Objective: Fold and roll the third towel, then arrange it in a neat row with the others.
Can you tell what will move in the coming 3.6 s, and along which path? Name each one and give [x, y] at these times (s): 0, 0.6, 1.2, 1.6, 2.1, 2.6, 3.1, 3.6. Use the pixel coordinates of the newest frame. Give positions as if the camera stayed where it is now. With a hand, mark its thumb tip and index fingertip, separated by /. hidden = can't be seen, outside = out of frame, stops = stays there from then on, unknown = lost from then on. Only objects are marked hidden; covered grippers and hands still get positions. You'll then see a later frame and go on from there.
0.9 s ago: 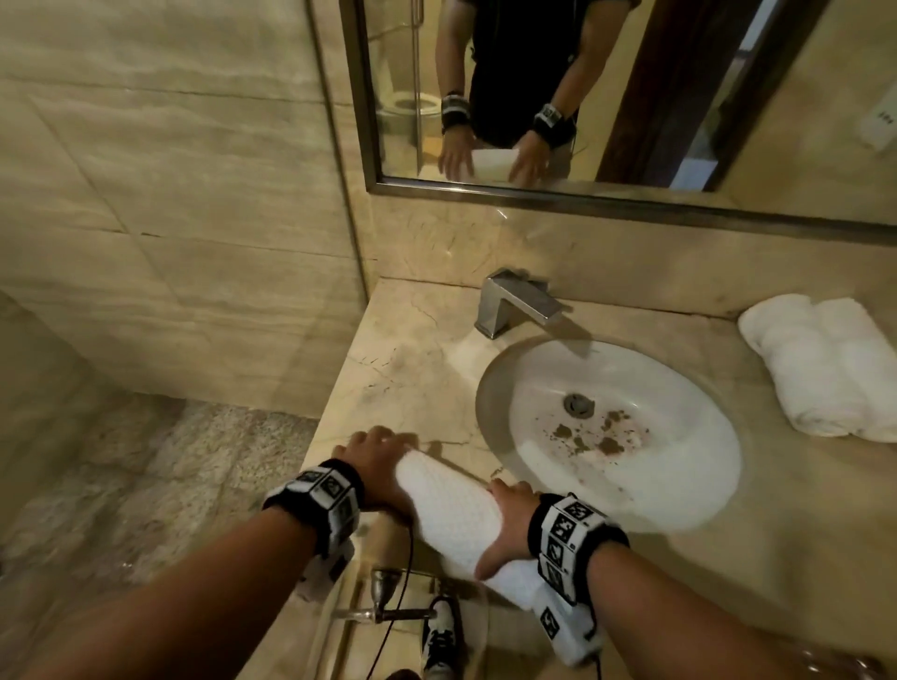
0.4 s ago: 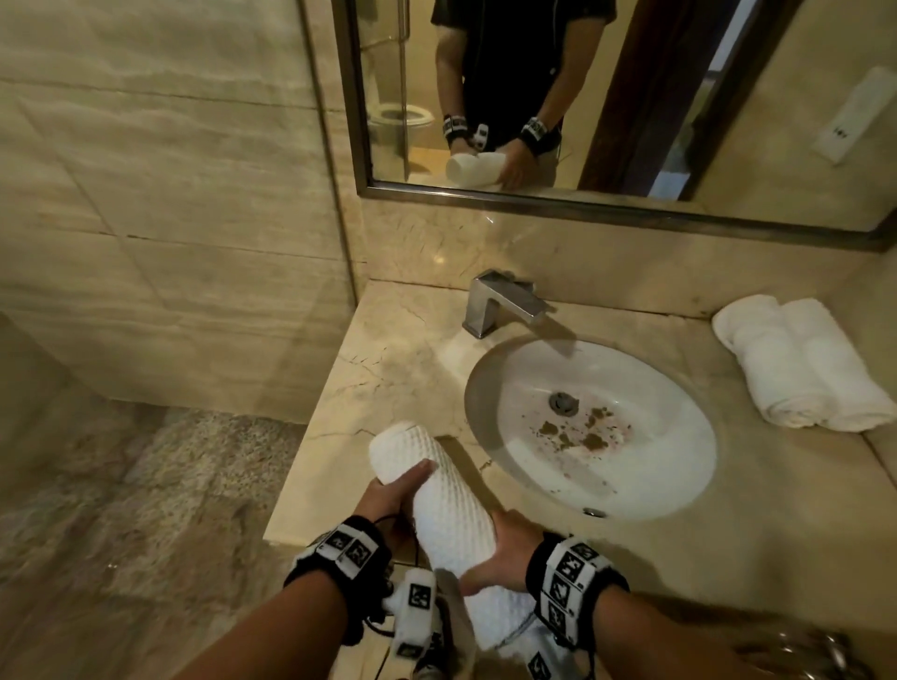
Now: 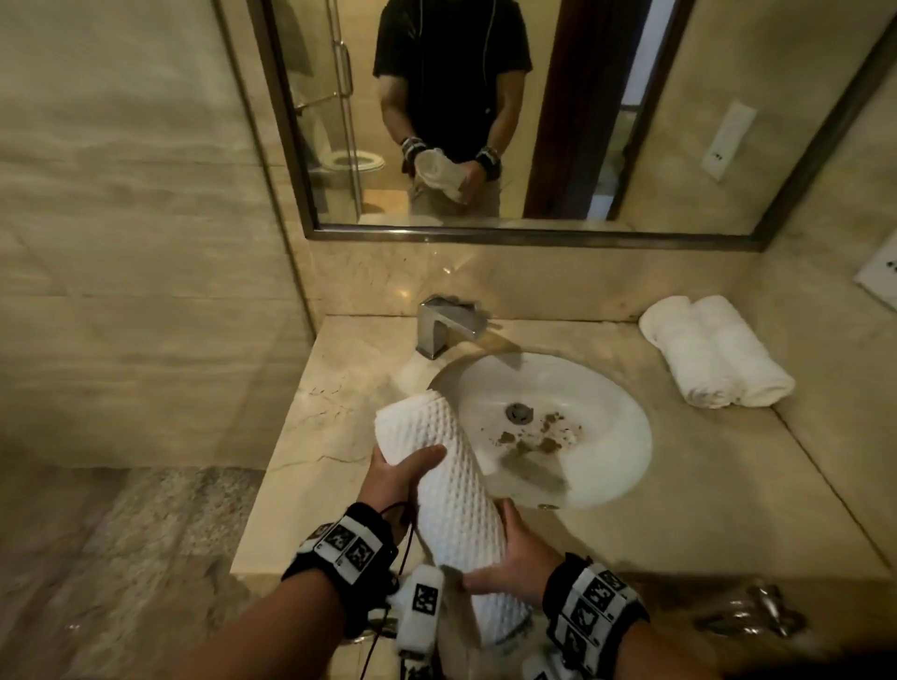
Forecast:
white textured rolled towel: [454, 513] [645, 466] [664, 361] [656, 345] [651, 348] [665, 346] stops
left hand: [450, 454]/[432, 426] [662, 394]/[617, 365] [655, 302]/[642, 320] [662, 334]/[628, 328] [653, 351]/[619, 336] [680, 347]/[643, 322] [678, 348]/[643, 324] [679, 356]/[639, 333]
right hand: [448, 584]/[481, 499] [653, 542]/[664, 500] [674, 382]/[692, 385] [656, 348]/[672, 366] [672, 341]/[688, 340] [683, 354]/[722, 334] [685, 356]/[719, 334] [694, 357]/[727, 337]

